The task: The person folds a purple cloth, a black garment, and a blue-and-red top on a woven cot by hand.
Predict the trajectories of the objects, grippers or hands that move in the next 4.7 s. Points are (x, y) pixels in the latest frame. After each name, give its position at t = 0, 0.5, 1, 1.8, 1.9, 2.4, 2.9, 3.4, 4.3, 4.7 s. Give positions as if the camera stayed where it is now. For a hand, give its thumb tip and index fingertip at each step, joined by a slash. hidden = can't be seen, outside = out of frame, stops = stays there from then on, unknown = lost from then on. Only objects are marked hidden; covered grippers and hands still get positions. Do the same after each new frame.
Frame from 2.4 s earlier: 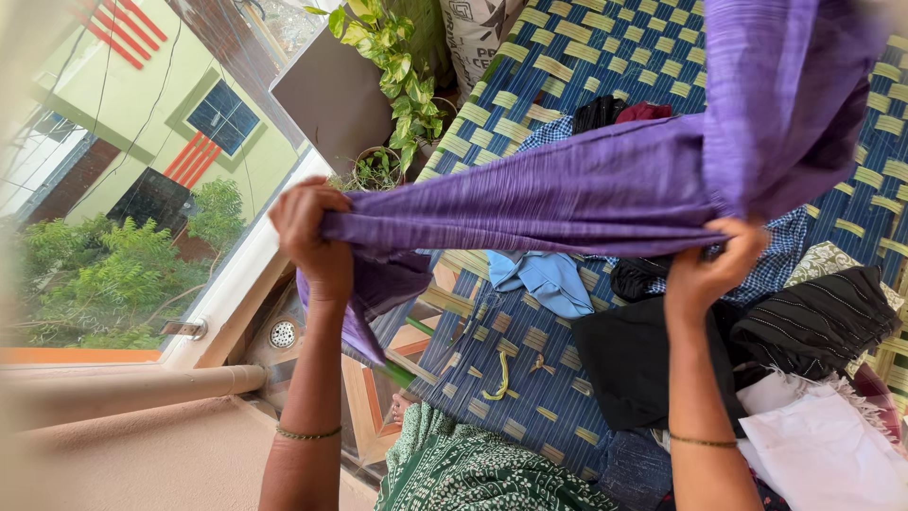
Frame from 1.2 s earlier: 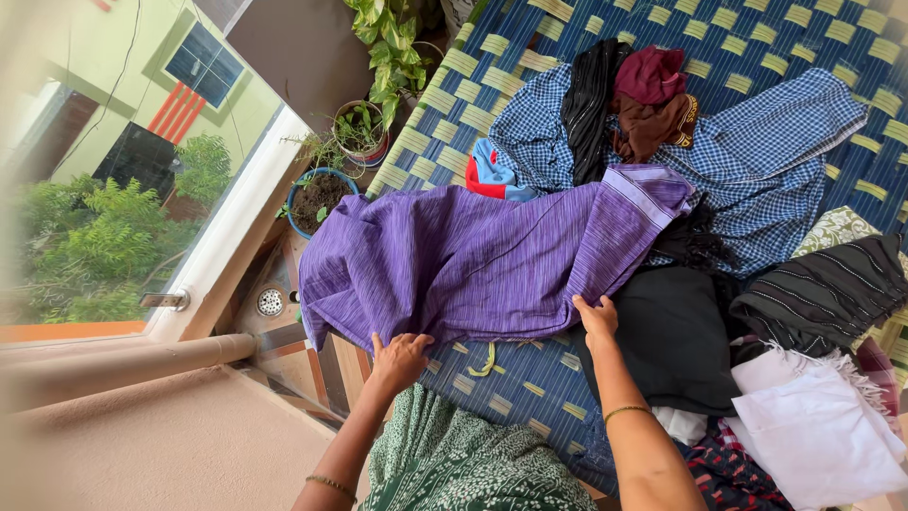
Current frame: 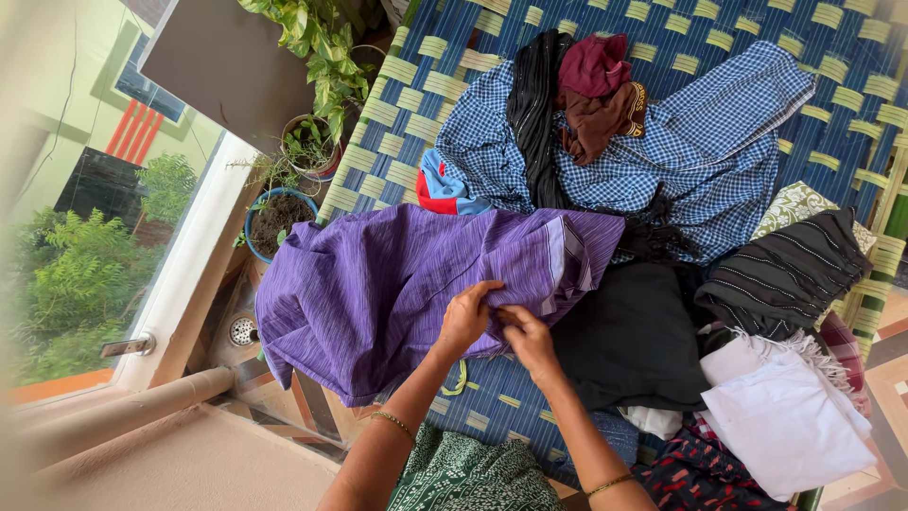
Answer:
purple striped cloth: (426, 284) (440, 277) (424, 286) (417, 275) (412, 272) (417, 274) (413, 280) (425, 304) (407, 312) (403, 314)
left hand: (483, 301)/(500, 278) (487, 328)/(484, 269) (472, 270)/(478, 267) (478, 228)/(487, 199) (472, 243)/(493, 204) (485, 241)/(515, 196) (500, 221)/(513, 182) (533, 270)/(541, 240) (531, 299)/(542, 276) (563, 343)/(546, 277)
right hand: (506, 329)/(503, 308) (568, 267)/(582, 247) (572, 265)/(616, 235) (545, 288)/(535, 270) (536, 289)/(524, 271) (539, 270)/(549, 254) (629, 336)/(621, 318) (591, 375)/(584, 361) (575, 313)/(572, 300) (580, 294)/(579, 282)

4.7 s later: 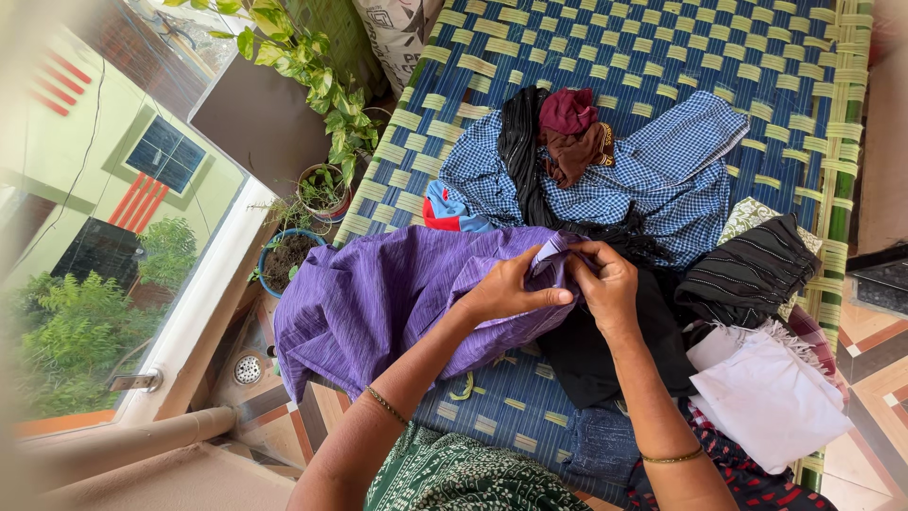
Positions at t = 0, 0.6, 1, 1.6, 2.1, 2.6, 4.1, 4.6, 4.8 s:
purple striped cloth: (418, 284) (468, 271) (461, 257) (452, 249) (449, 244) (444, 247) (467, 242) stops
left hand: (559, 299)/(540, 250) (467, 192)/(484, 151) (438, 198)/(451, 154) (398, 192)/(382, 146) (386, 196)/(380, 149) (380, 197)/(367, 155) (419, 225)/(396, 171) (330, 210)/(318, 192) (332, 193)/(316, 188)
right hand: (570, 257)/(568, 247) (582, 273)/(607, 237) (601, 258)/(611, 247) (655, 250)/(655, 246) (653, 240)/(655, 251) (608, 270)/(618, 258) (682, 184)/(787, 139) (779, 191)/(781, 187) (741, 183)/(735, 185)

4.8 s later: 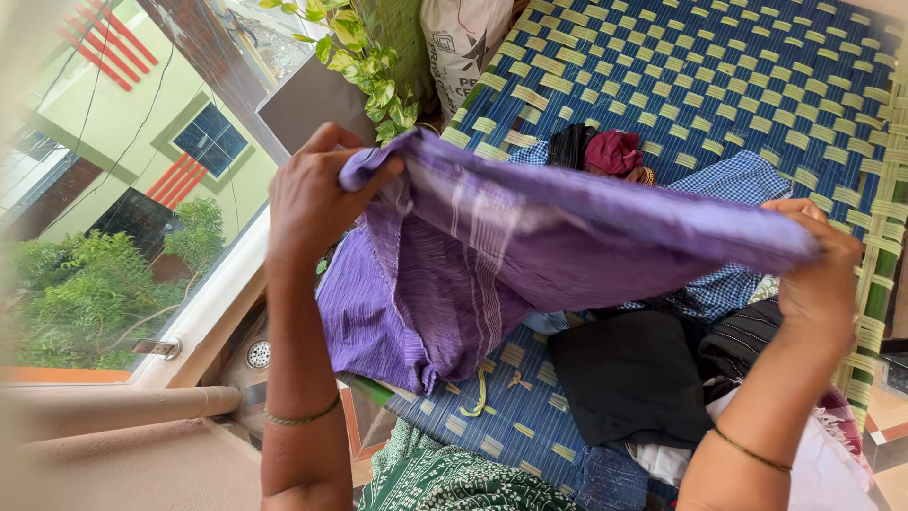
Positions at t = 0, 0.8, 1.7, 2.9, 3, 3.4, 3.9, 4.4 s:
purple striped cloth: (511, 248) (471, 254) (490, 253) (423, 246) (426, 246) (449, 213) (456, 194) (432, 236)
left hand: (402, 173)/(387, 168) (581, 263)/(576, 206) (515, 263)/(502, 206) (519, 275)/(529, 244) (516, 265)/(522, 238) (480, 261)/(474, 250) (518, 260)/(478, 241) (520, 246)/(523, 220)
right hand: (779, 231)/(773, 231) (593, 278)/(591, 244) (547, 217)/(551, 197) (481, 215)/(488, 180) (476, 221)/(479, 187) (521, 191)/(535, 159) (585, 192)/(590, 171) (479, 220)/(494, 183)

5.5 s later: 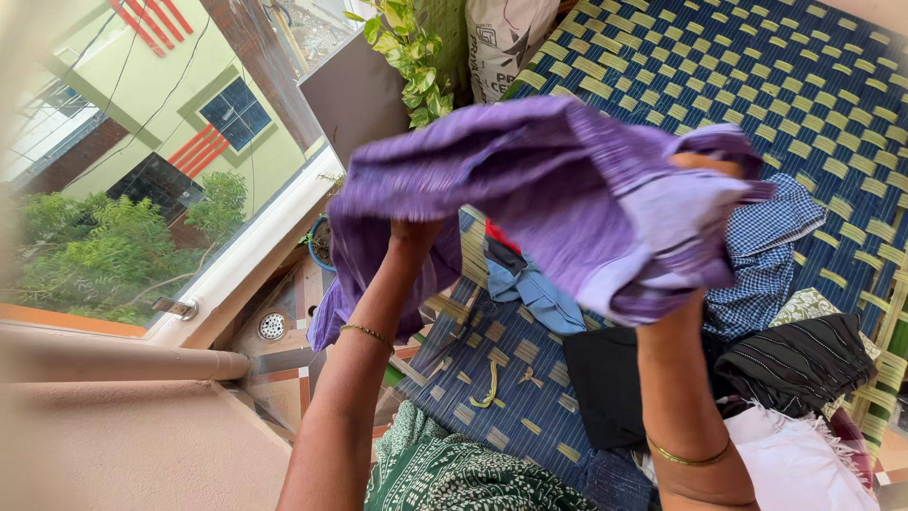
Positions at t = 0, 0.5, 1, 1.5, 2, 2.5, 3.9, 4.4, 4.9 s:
purple striped cloth: (539, 177) (669, 184) (665, 177) (611, 106) (618, 282) (620, 314) (502, 222) (493, 283) (572, 255)
left hand: (459, 193)/(451, 163) (595, 287)/(567, 283) (480, 268)/(472, 256) (395, 101)/(373, 90) (442, 332)/(455, 318) (532, 295)/(551, 235) (530, 357)/(528, 345) (497, 257)/(498, 241) (476, 200)/(492, 198)
right hand: (621, 192)/(663, 169) outside (798, 168)/(840, 158) (844, 177)/(903, 144) (653, 194)/(683, 157) (651, 204)/(686, 165) (540, 186)/(540, 122) (593, 294)/(577, 297) (655, 241)/(673, 209)

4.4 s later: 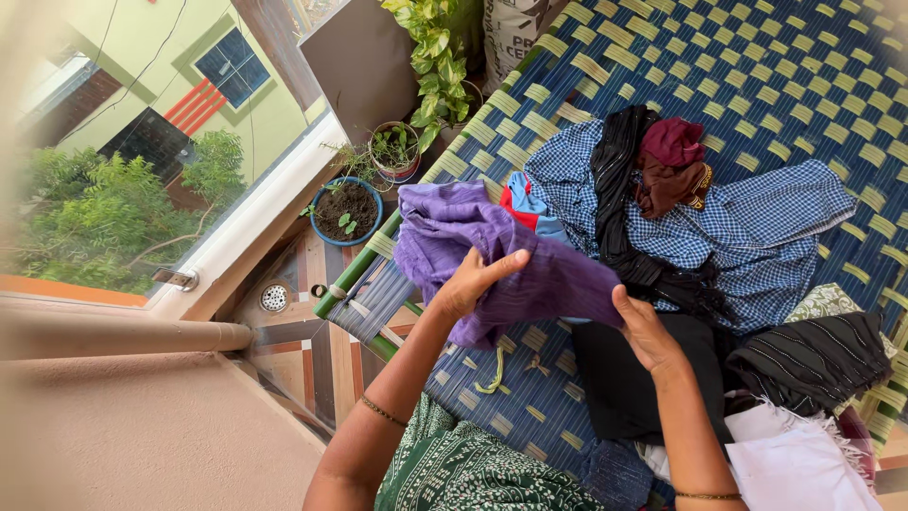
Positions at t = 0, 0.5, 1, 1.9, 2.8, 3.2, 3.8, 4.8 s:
purple striped cloth: (511, 277) (604, 263) (653, 240) (605, 264) (560, 283) (560, 289) (535, 309) (520, 311)
left hand: (520, 256)/(519, 234) (503, 199)/(518, 193) (514, 277)/(521, 265) (572, 164)/(568, 167) (489, 359)/(477, 361) (473, 367)/(464, 363) (442, 364)/(431, 336) (473, 395)/(514, 394)
right hand: (614, 291)/(596, 292) (700, 253)/(723, 219) (785, 247)/(857, 209) (751, 209)/(762, 186) (590, 386)/(593, 387) (569, 405)/(580, 400) (531, 406)/(527, 418) (568, 338)/(556, 339)

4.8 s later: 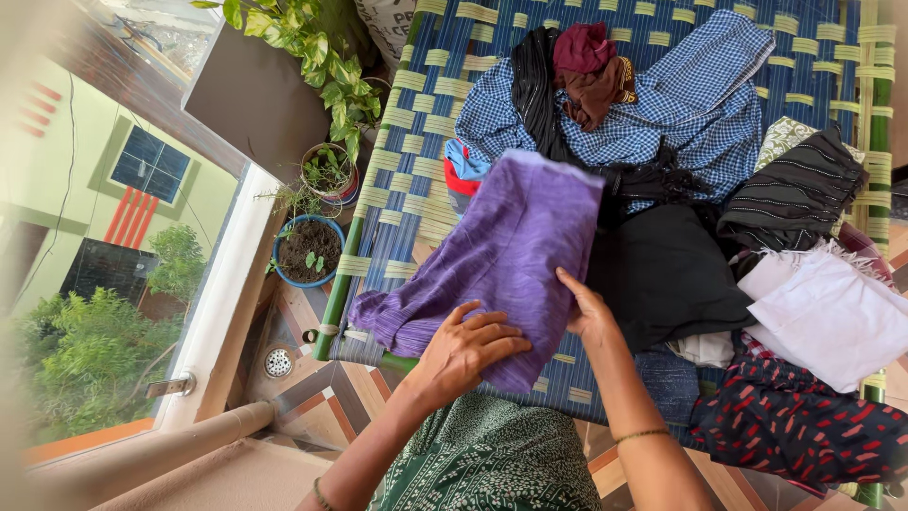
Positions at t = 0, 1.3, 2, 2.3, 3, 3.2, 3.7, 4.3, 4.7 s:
purple striped cloth: (504, 263) (497, 256) (508, 254) (512, 262) (528, 263) (534, 266) (547, 258) stops
left hand: (491, 358)/(528, 340) (446, 240)/(468, 228) (463, 231)/(432, 186) (476, 238)/(485, 236) (496, 258)/(492, 227) (501, 266)/(505, 226) (554, 305)/(546, 279) (532, 276)/(534, 261) (523, 277)/(543, 261)
right hand: (560, 269)/(550, 275) (545, 324)/(512, 300) (545, 289)/(544, 248) (535, 293)/(565, 243) (533, 308)/(537, 318) (549, 303)/(549, 308) (571, 284)/(564, 286) (558, 299)/(566, 287) (587, 295)/(591, 280)

